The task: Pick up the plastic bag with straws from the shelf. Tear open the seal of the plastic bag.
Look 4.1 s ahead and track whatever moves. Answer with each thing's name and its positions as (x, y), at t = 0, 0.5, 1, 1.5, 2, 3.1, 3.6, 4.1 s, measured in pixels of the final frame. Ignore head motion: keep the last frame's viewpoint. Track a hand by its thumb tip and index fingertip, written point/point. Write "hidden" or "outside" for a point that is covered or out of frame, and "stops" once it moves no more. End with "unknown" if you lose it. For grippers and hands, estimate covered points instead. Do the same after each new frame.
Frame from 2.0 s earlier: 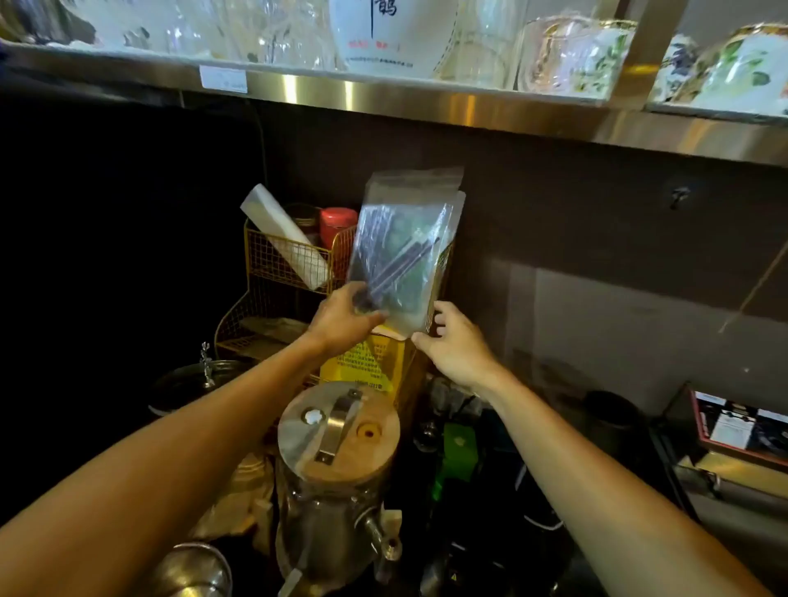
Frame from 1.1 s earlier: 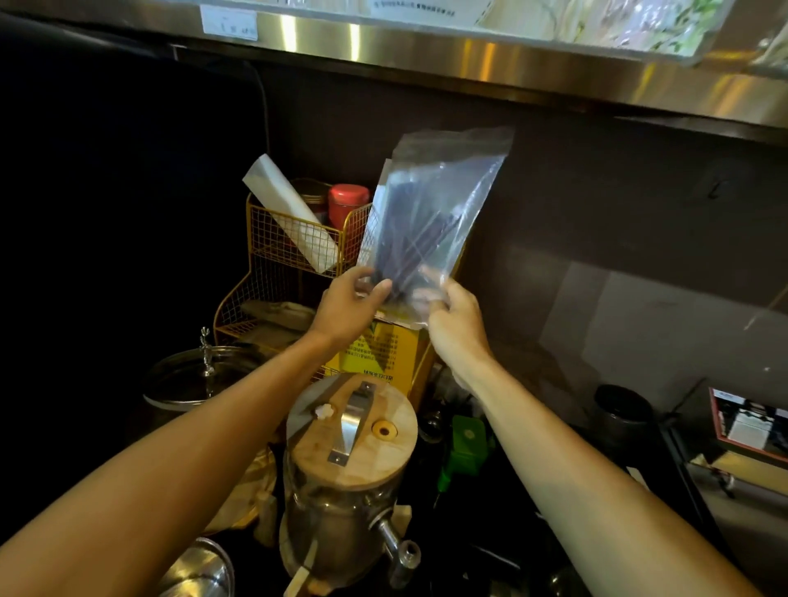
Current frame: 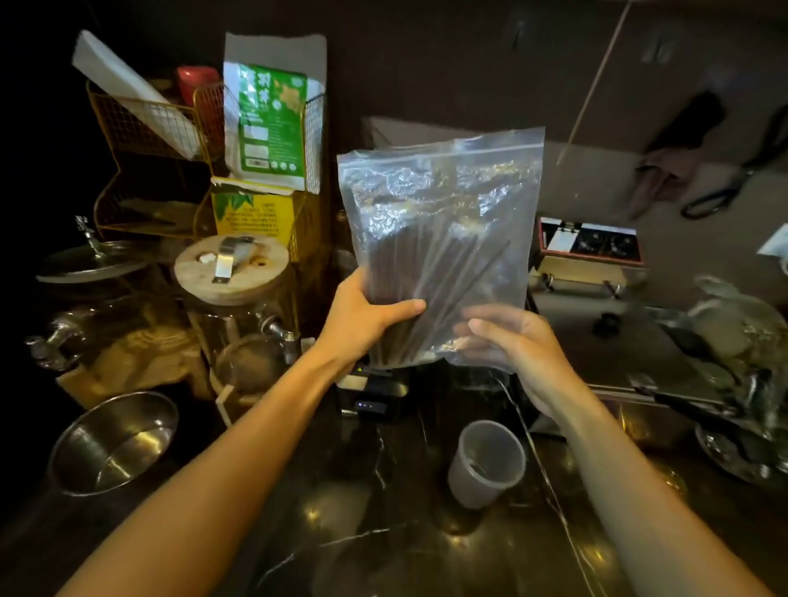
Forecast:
clear plastic zip bag: (441, 250) (487, 392) (522, 497) (511, 501) (550, 493) (577, 514) stops
bunch of wrapped dark straws: (421, 289) (463, 414) (504, 514) (504, 519) (555, 516) (572, 558) (566, 560) (565, 551)
left hand: (419, 307)/(400, 271) (459, 431)/(451, 401) (488, 530)/(484, 496) (476, 458)/(480, 463) (495, 459)/(512, 471) (548, 498)/(556, 506) (541, 494)/(547, 484) (554, 492)/(571, 498)
right hand: (474, 326)/(464, 315) (511, 471)/(504, 461) (545, 537)/(544, 526) (566, 494)/(560, 480) (591, 456)/(589, 439) (554, 486)/(557, 512) (564, 515)/(563, 523) (582, 506)/(578, 523)

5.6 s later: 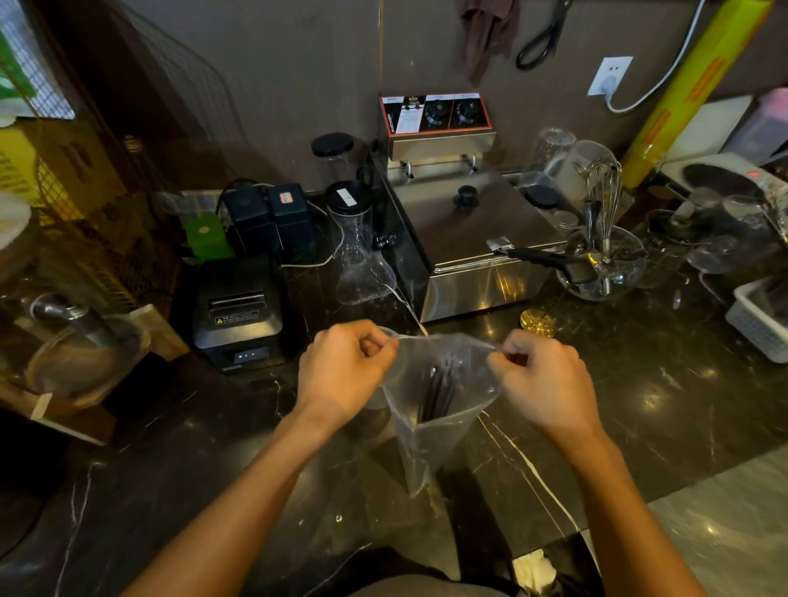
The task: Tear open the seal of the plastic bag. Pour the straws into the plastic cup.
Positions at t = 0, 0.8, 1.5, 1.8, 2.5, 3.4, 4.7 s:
clear plastic zip bag: (437, 400) (440, 396) (463, 337) (461, 329) (460, 316) (429, 281) (368, 245)
bunch of wrapped dark straws: (436, 394) (433, 416) (461, 361) (450, 360) (448, 356) (471, 322) (419, 314)
left hand: (396, 338)/(393, 354) (450, 380)/(453, 384) (415, 350)/(422, 346) (390, 345)/(397, 342) (366, 332)/(374, 324) (342, 345)/(351, 346) (341, 354)/(351, 358)
right hand: (493, 355)/(495, 371) (498, 351)/(487, 378) (514, 387)/(497, 380) (525, 368)/(510, 366) (537, 356)/(527, 350) (523, 263)/(516, 250) (406, 179)/(404, 175)

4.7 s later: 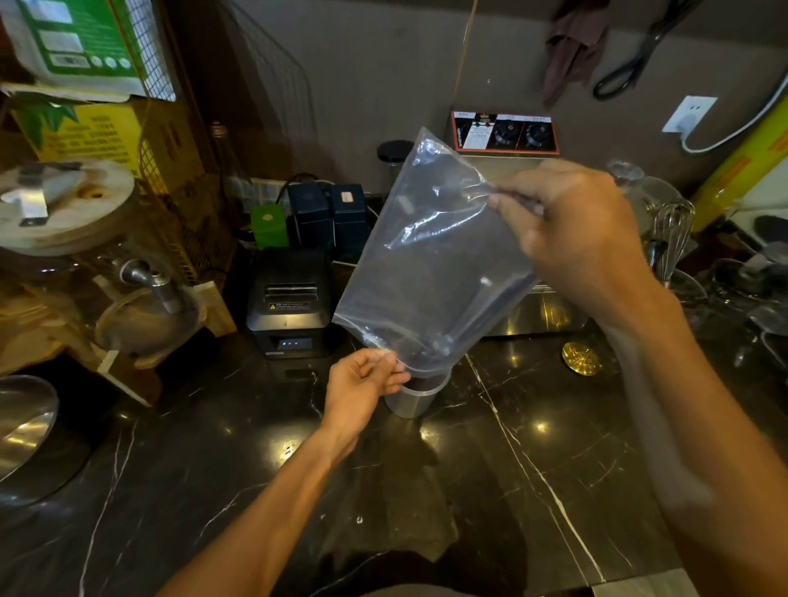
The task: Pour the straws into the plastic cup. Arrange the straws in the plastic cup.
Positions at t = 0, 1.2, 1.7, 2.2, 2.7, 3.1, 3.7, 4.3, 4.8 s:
clear plastic zip bag: (437, 256) (418, 236) (417, 223) (419, 177) (406, 322) (423, 423) (554, 444) (584, 418) (584, 416)
bunch of wrapped dark straws: (468, 330) (431, 362) (436, 353) stops
left hand: (389, 358)/(396, 363) (392, 345)/(403, 348) (388, 340)/(398, 341) (354, 311)/(364, 311) (318, 350)/(313, 337) (356, 442)/(361, 432) (513, 466)/(508, 460) (546, 434)/(527, 426) (489, 388)/(490, 382)
right hand: (496, 198)/(491, 193) (471, 150)/(463, 142) (485, 134)/(478, 125) (529, 107)/(515, 102) (497, 289)/(489, 298) (510, 399)/(505, 399) (633, 422)/(631, 413) (579, 444)/(577, 429) (470, 401)/(473, 378)

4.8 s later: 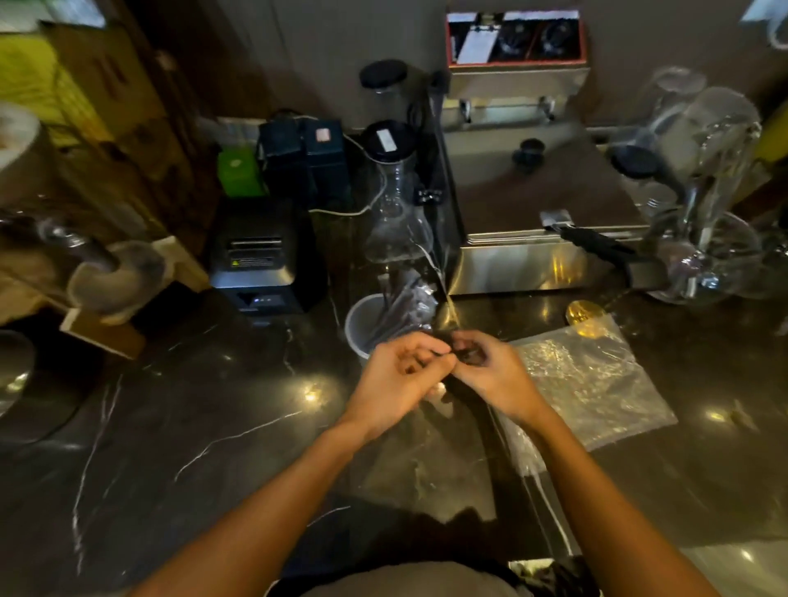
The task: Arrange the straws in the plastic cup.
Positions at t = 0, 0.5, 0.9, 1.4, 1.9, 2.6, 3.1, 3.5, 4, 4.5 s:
bunch of wrapped dark straws: (401, 313) (392, 318) (373, 322) (363, 326) (361, 318) (361, 323) (360, 322) (359, 324) (356, 323) (345, 325)
translucent plastic cup: (379, 330) (372, 342) (363, 353) (368, 358) stops
single wrapped dark straw: hidden hidden hidden hidden hidden hidden hidden hidden (382, 314) (396, 270)
left hand: (445, 358)/(447, 352) (354, 321)/(338, 295) (337, 342)/(335, 333) (335, 314)/(336, 298) (349, 293)/(349, 302) (355, 323)/(359, 317) (358, 337)/(354, 285) (355, 309)/(354, 301) (345, 312)/(330, 278) (325, 315)/(326, 277)
right hand: (435, 368)/(447, 341) (381, 349)/(390, 329) (380, 338)/(378, 335) (367, 328)/(369, 316) (357, 300)/(346, 294) (373, 309)/(367, 318) (373, 314)/(368, 306) (372, 311)/(375, 314) (386, 289)/(387, 301) (416, 224)/(413, 236)

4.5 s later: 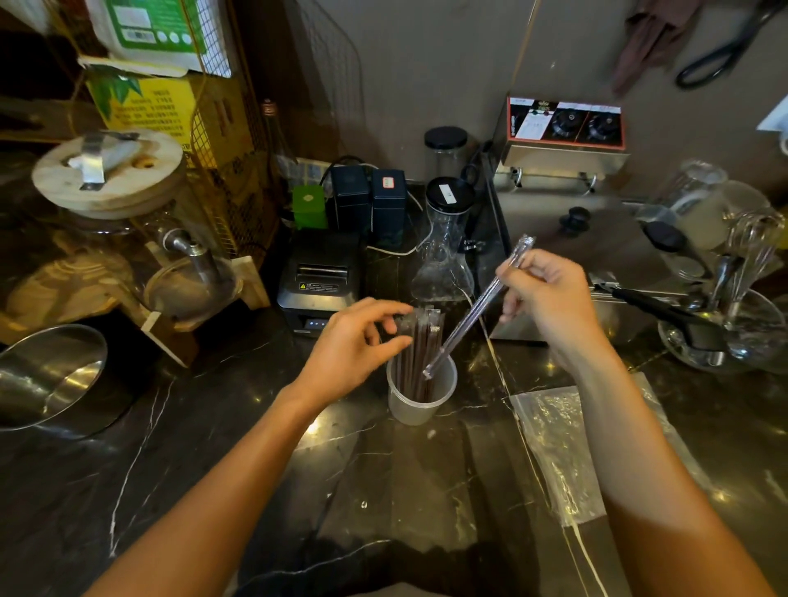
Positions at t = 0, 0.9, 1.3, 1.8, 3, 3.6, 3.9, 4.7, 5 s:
bunch of wrapped dark straws: (420, 353) (421, 358) (424, 353) (421, 354) (420, 353) (420, 355) (421, 353) (414, 350) (384, 323)
translucent plastic cup: (420, 389) (420, 389) (420, 389) (420, 389) (420, 389) (420, 389) (420, 389) (414, 387) (389, 368)
single wrapped dark straw: (478, 308) (432, 324) hidden hidden hidden hidden hidden hidden hidden
left hand: (404, 342)/(409, 307) (430, 332)/(431, 337) (423, 356)/(421, 347) (418, 348)/(395, 314) (412, 349)/(402, 316) (414, 332)/(416, 303) (413, 340)/(399, 304) (387, 351)/(385, 354) (358, 329)/(353, 338)
right hand: (501, 270)/(497, 280) (448, 334)/(441, 329) (442, 341)/(444, 348) (436, 337)/(444, 321) (424, 343)/(442, 345) (432, 323)/(425, 312) (437, 333)/(442, 302) (443, 362)/(445, 365) (420, 332)/(421, 339)

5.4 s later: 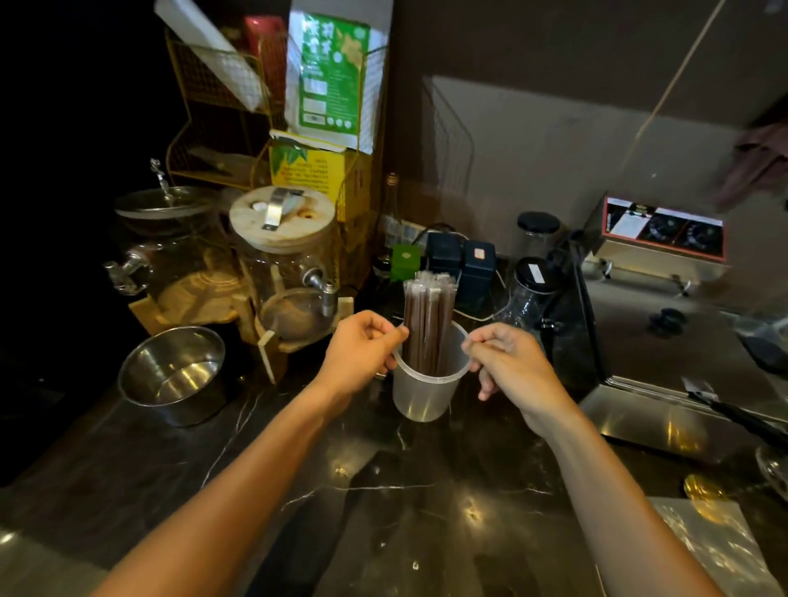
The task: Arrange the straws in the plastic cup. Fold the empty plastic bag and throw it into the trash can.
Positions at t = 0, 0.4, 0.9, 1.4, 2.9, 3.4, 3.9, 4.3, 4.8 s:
clear plastic zip bag: (702, 551) (702, 551) (702, 551) (702, 551) (741, 556) (735, 579) (699, 561) (639, 490) (558, 501)
bunch of wrapped dark straws: (428, 325) (393, 302) (415, 341) (511, 332) (524, 321) stops
translucent plastic cup: (428, 378) (395, 357) (417, 388) (505, 371) (521, 354) stops
left hand: (402, 327)/(396, 336) (367, 309)/(361, 316) (398, 349)/(390, 353) (487, 344)/(483, 340) (626, 494)/(601, 470) (620, 523)/(604, 508) (598, 503)/(595, 498) (542, 412)/(551, 423) (491, 437)/(491, 437)
right hand: (467, 343)/(463, 342) (432, 317)/(427, 315) (456, 357)/(450, 354) (543, 355)/(540, 348) (648, 522)/(647, 521) outside outside/(659, 596) (616, 559)/(603, 547) (597, 491)/(577, 501)

